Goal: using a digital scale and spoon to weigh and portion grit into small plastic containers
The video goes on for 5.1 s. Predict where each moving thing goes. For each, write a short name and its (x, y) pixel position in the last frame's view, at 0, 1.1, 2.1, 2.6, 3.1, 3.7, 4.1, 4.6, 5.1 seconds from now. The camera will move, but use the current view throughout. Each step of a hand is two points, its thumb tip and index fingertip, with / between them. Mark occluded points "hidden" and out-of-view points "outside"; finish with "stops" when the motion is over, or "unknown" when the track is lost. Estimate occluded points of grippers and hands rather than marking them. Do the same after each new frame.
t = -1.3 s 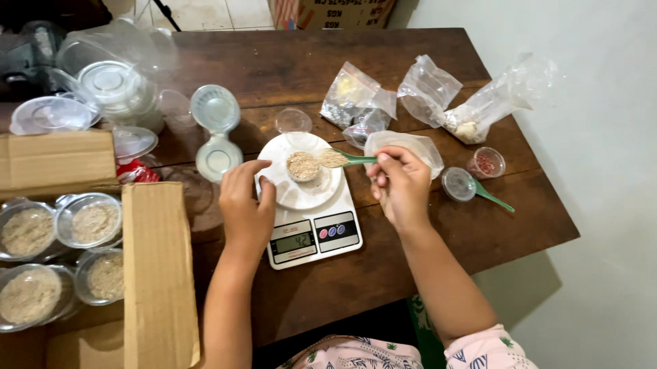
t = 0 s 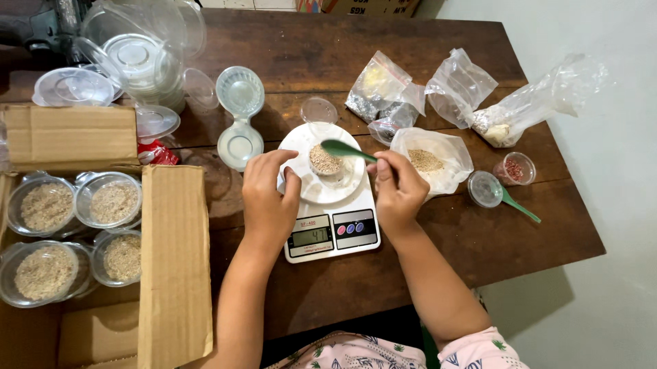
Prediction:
green plastic spoon: (347, 151) (353, 151) (464, 156) (439, 168) stops
small clear plastic cup of grit: (326, 161) (326, 161) (326, 161) (326, 161) (328, 159) (325, 160) (324, 161) (326, 161) (345, 165)
small round clear plastic lid: (319, 111) (319, 111) (319, 111) (319, 111) (319, 111) (319, 111) (331, 150) (327, 158) (347, 162)
left hand: (285, 170)/(297, 154) (287, 171)/(299, 155) (292, 172)/(305, 158) (296, 173)/(309, 160) (317, 161)/(321, 141) (329, 179)/(307, 133) (330, 180)/(306, 129) (329, 176)/(320, 147) (348, 182)/(340, 153)
right hand: (382, 159)/(372, 158) (386, 164)/(371, 169) (492, 162)/(484, 162) (453, 176)/(450, 173) (408, 158)/(401, 153) (323, 112)/(332, 82) (338, 153)/(335, 147) (338, 174)/(338, 165) (361, 148)/(345, 141)

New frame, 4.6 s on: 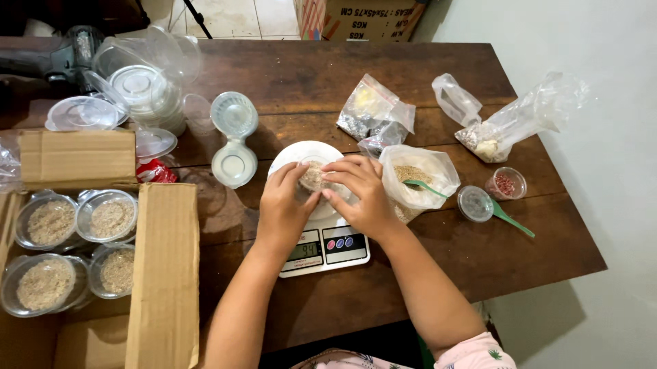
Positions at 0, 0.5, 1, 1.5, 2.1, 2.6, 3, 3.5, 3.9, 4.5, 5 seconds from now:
small clear plastic cup of grit: (314, 178) (333, 182) (326, 187) (330, 193) (322, 188) (322, 186) (321, 189) (333, 203) (329, 195) (326, 179) (329, 175)
small round clear plastic lid: (314, 175) (334, 179) (327, 184) (331, 191) (322, 185) (322, 183) (321, 186) (333, 200) (329, 192) (325, 175) (323, 177)
left hand: (317, 192)/(306, 165) (333, 198)/(323, 170) (314, 175)/(313, 167) (316, 182)/(316, 176) (309, 178)/(309, 171) (309, 177)/(308, 171) (308, 179)/(309, 171) (321, 190)/(323, 182) (318, 180)/(318, 172) (306, 174)/(305, 158) (329, 191)/(312, 167)
right hand: (322, 190)/(321, 181) (345, 166)/(332, 159) (329, 175)/(324, 162) (337, 166)/(323, 166) (320, 180)/(316, 164) (310, 197)/(315, 163) (328, 180)/(319, 163) (333, 173)/(320, 174) (335, 170)/(320, 164) (346, 170)/(329, 162) (345, 177)/(333, 163)

